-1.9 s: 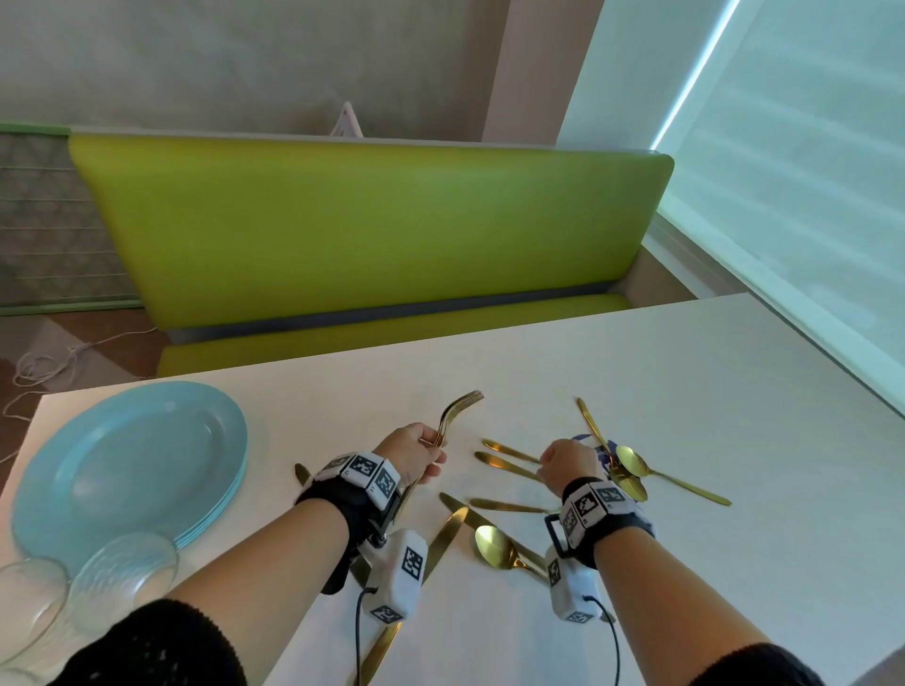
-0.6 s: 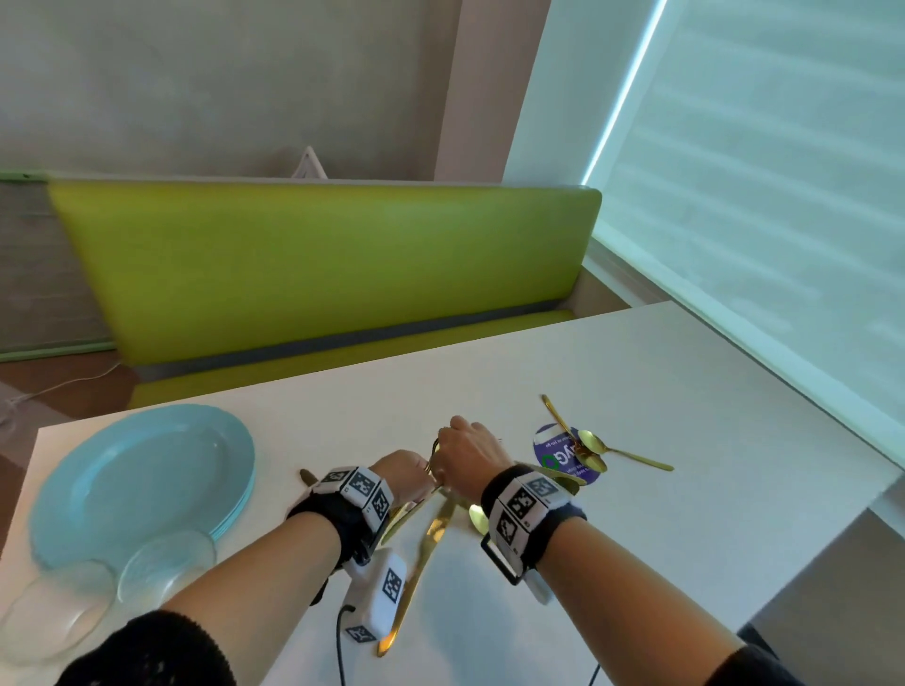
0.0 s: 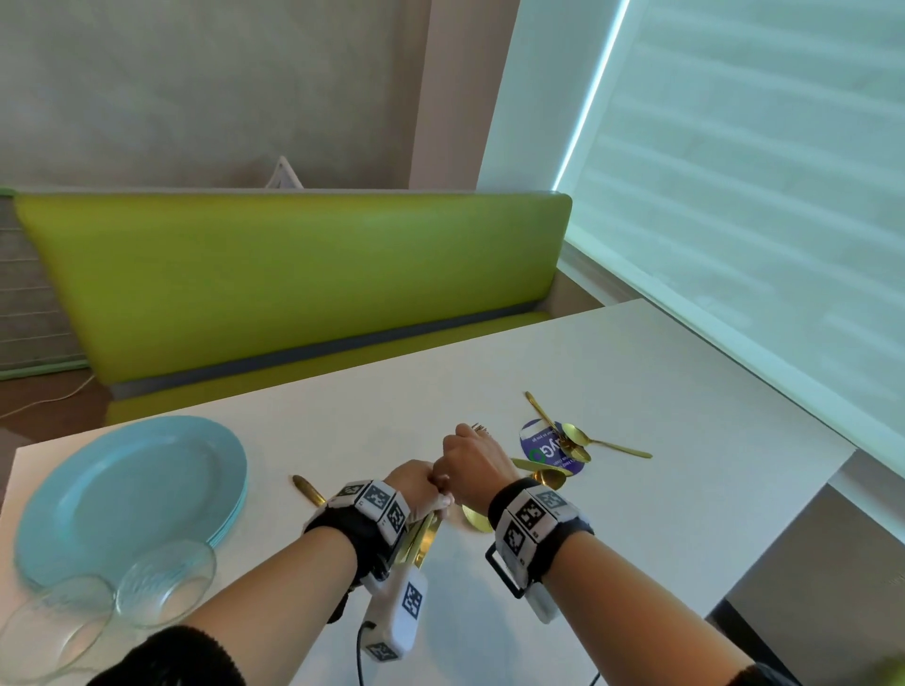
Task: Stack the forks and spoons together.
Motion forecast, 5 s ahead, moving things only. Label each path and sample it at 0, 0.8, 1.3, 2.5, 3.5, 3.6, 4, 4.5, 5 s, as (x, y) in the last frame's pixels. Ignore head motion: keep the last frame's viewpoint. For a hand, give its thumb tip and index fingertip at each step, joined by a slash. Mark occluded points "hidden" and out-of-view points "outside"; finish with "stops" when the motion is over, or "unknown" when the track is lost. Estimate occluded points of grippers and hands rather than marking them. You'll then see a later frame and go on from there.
bunch of gold forks and spoons: (431, 506) (484, 426) (500, 425) (499, 416) (466, 422) (458, 419) (447, 417) (437, 412) (454, 438)
gold spoon: (604, 443) (604, 443) (599, 442) (509, 414) (468, 419) (459, 417) hidden hidden hidden
gold spoon: (553, 427) (553, 427) (553, 427) (553, 427) (553, 427) (553, 425) (554, 416) (522, 403) (476, 420)
left hand: (445, 497)/(450, 503) (490, 428)/(495, 427) (504, 416)/(512, 420) (510, 403)/(512, 412) (466, 407)/(478, 415) (455, 406)/(467, 412) (450, 414)/(457, 414) (439, 409)/(444, 407) (466, 441)/(463, 437)
right hand: (440, 483)/(430, 484) (532, 417)/(522, 418) (617, 442)/(608, 442) (507, 415)/(517, 415) (495, 409)/(492, 415) (519, 405)/(519, 411) (555, 424)/(564, 427) (526, 401)/(526, 403) (462, 413)/(457, 410)

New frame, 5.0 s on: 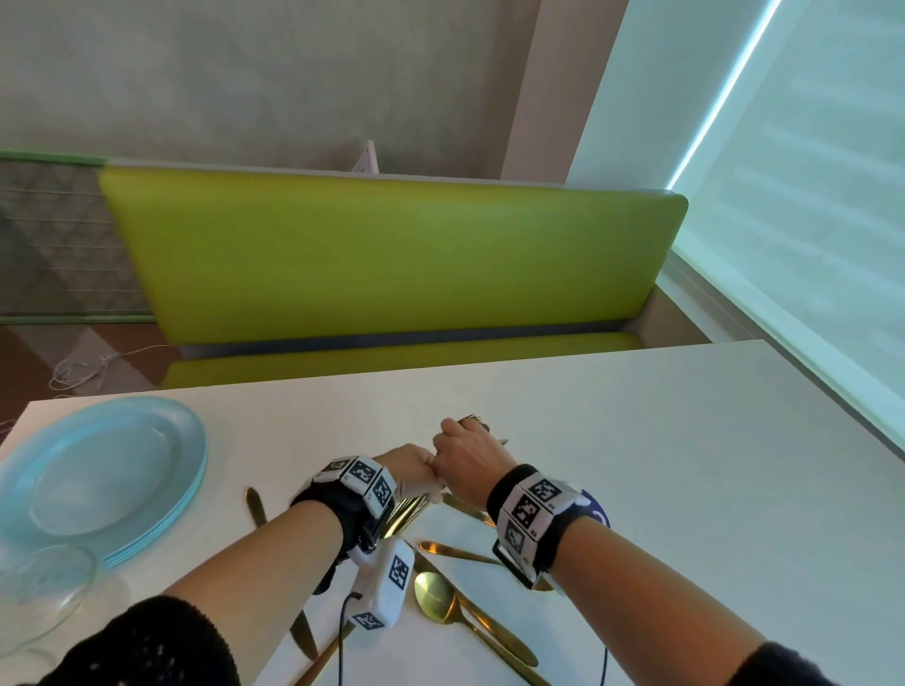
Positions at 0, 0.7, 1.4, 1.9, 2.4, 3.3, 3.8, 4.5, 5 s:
bunch of gold forks and spoons: (424, 492) (400, 521) (365, 492) (397, 477) (419, 515) (378, 528) (255, 656) outside outside
gold spoon: (445, 481) (328, 601) hidden hidden hidden hidden hidden hidden hidden
gold spoon: (484, 559) (484, 559) (482, 555) (460, 507) (429, 507) hidden hidden hidden hidden
gold spoon: (477, 629) (477, 629) (477, 629) (477, 629) (477, 629) (468, 634) outside outside hidden
left hand: (435, 500)/(438, 492) (406, 529)/(414, 538) (379, 497)/(382, 492) (410, 501)/(410, 487) (431, 527)/(427, 516) (390, 549)/(392, 527) (280, 664)/(275, 661) outside outside
right hand: (435, 464)/(436, 457) (429, 531)/(437, 518) (499, 542)/(500, 532) (461, 478)/(465, 477) (426, 496)/(430, 488) (471, 625)/(488, 609) (315, 684)/outside outside outside

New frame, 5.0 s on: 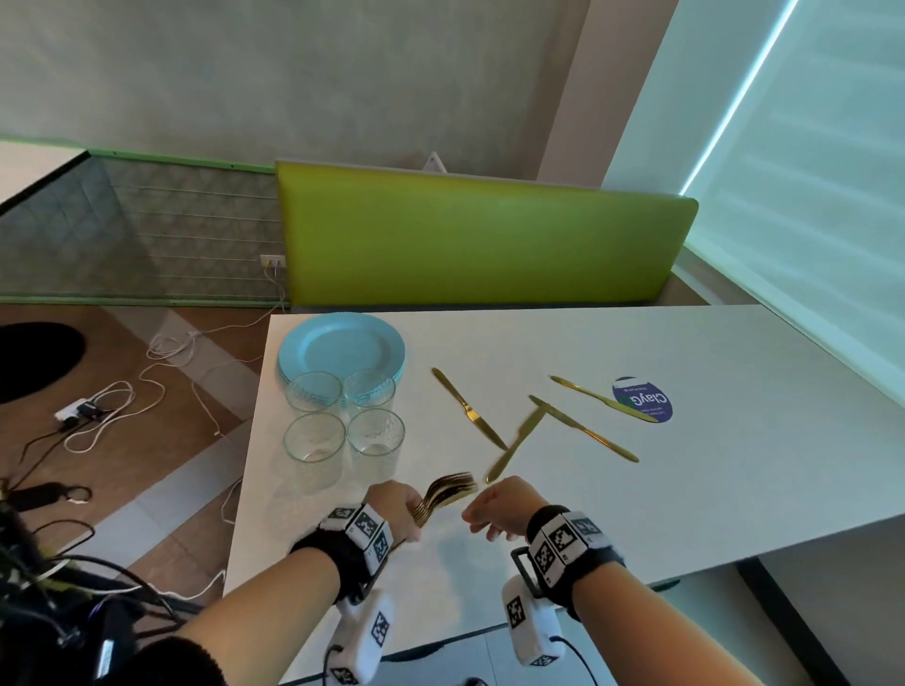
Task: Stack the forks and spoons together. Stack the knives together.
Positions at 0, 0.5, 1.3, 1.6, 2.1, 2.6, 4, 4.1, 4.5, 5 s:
bunch of gold forks and spoons: (421, 509) (341, 546) (351, 533) hidden hidden hidden hidden hidden hidden hidden
gold knife: (584, 429) (584, 429) (584, 429) (584, 429) (584, 429) (586, 429) (522, 353) (519, 353) stops
gold knife: (605, 400) (605, 400) (605, 400) (605, 400) (605, 400) (605, 400) (605, 400) (594, 394) (594, 394) (577, 374)
left hand: (419, 533)/(422, 510) (334, 563)/(333, 538) (353, 538)/(343, 501) (433, 477)/(423, 456) (521, 385)/(512, 380) (536, 376)/(527, 374) (522, 357)/(527, 360) (520, 355)/(525, 360) (522, 359)/(526, 367) (508, 361)/(519, 363)
right hand: (467, 511)/(468, 518) (471, 517)/(477, 519) (478, 487)/(484, 486) (506, 461)/(511, 463) (584, 435)/(593, 441) (584, 429)/(598, 426) (591, 382)/(581, 380) (599, 387)/(587, 387) (601, 389)/(595, 394) (576, 362)/(567, 368)

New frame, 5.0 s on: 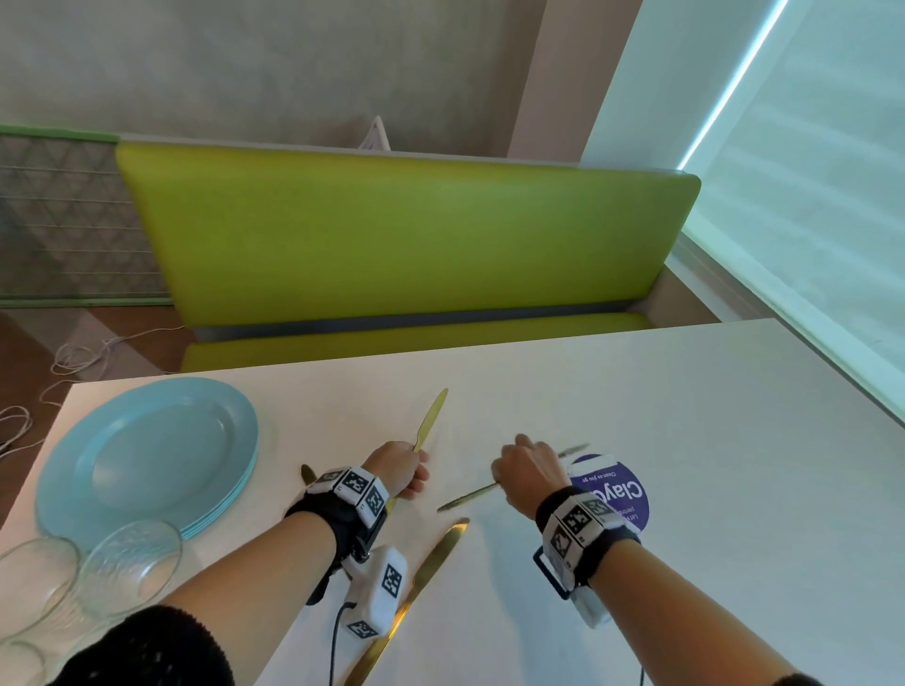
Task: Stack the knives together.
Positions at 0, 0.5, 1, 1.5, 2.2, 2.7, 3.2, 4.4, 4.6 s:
gold knife: (416, 450) (422, 498) (401, 481) (331, 509) (322, 522) (335, 523) (321, 526) (272, 477) (275, 485)
gold knife: (509, 480) (447, 482) (403, 480) hidden hidden hidden hidden hidden hidden
gold knife: (407, 601) (407, 601) (407, 601) (410, 601) (433, 620) (377, 544) (326, 523) hidden hidden
gold knife: (310, 477) (310, 477) (310, 477) (310, 477) (310, 477) (310, 477) (310, 477) (335, 525) (357, 540)
left hand: (407, 462)/(424, 462) (426, 497)/(451, 495) (394, 495)/(407, 497) (327, 514)/(342, 520) (323, 525)/(334, 530) (338, 527)/(346, 538) (332, 542)/(340, 546) (278, 483)/(290, 484) (274, 490)/(292, 482)
right hand: (508, 463)/(497, 464) (445, 455)/(439, 463) (432, 487)/(421, 484) (400, 595)/(431, 588) (430, 600)/(436, 607) (383, 533)/(378, 562) (343, 516)/(346, 544) (355, 523)/(361, 518) (367, 533)/(376, 525)

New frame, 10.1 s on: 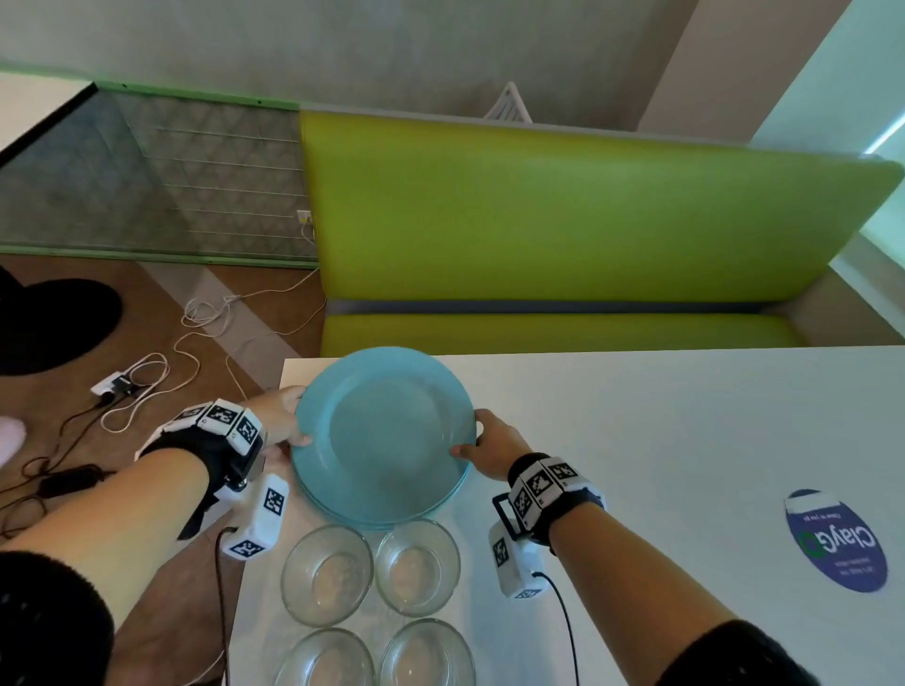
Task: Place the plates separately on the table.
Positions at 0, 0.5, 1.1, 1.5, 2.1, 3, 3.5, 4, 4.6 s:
stack of blue plates: (382, 438) (431, 388) outside outside (602, 551) (561, 564) (602, 590) (635, 625) (656, 657)
blue plate: (385, 433) (435, 369) outside outside outside outside outside outside outside
left hand: (300, 448)/(313, 401) (321, 373)/(336, 351) outside/(561, 660) (710, 632)/(658, 634) (506, 496)/(467, 481) (463, 496)/(439, 482) (503, 512)/(484, 498) (536, 537)/(514, 520) (554, 562)/(531, 543)
right hand: (452, 449)/(469, 418) (536, 397)/(549, 367) outside outside outside outside outside outside outside

